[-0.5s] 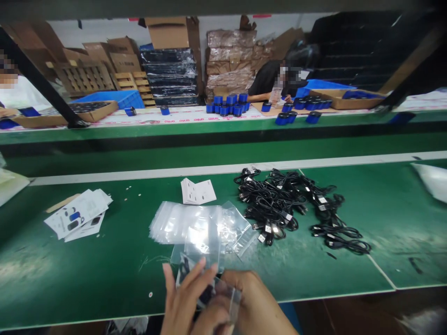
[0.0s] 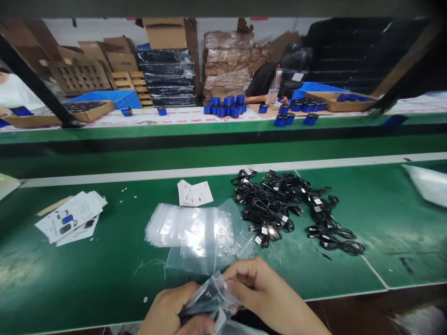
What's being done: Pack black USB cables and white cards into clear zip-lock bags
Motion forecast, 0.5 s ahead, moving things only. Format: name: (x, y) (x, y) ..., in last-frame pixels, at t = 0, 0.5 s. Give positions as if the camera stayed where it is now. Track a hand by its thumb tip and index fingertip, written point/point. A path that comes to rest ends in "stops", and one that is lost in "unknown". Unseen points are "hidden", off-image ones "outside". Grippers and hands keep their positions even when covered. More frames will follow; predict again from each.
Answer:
clear zip-lock bag: (210, 302) (205, 292)
white printed card: (208, 313) (205, 303)
coiled black USB cable: (203, 305) (198, 292)
right hand: (217, 290)/(216, 299) (218, 268)/(220, 279)

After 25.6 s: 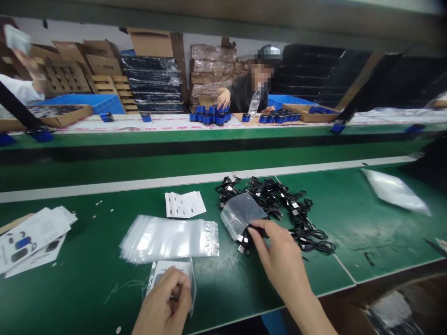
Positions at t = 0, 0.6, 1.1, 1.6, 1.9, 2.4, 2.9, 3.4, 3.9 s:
clear zip-lock bag: hidden (171, 284) (162, 285) (169, 279) (166, 281) (173, 286) (186, 318) (181, 315) (186, 325)
white printed card: hidden (169, 278) (162, 278) (167, 274) (166, 276) (169, 281) (184, 326) (179, 326) (186, 334)
coiled black USB cable: (253, 234) (253, 261) (200, 304) (201, 293) (198, 294) (180, 291) (179, 320) (178, 324) (186, 332)
right hand: (252, 226)/(248, 225) (248, 261)/(240, 261) (207, 299)/(199, 303) (202, 293)/(197, 285) (202, 308)/(202, 290) (200, 292)/(195, 299) (196, 305)/(191, 321) (200, 292)/(204, 311) (202, 296)/(201, 308)

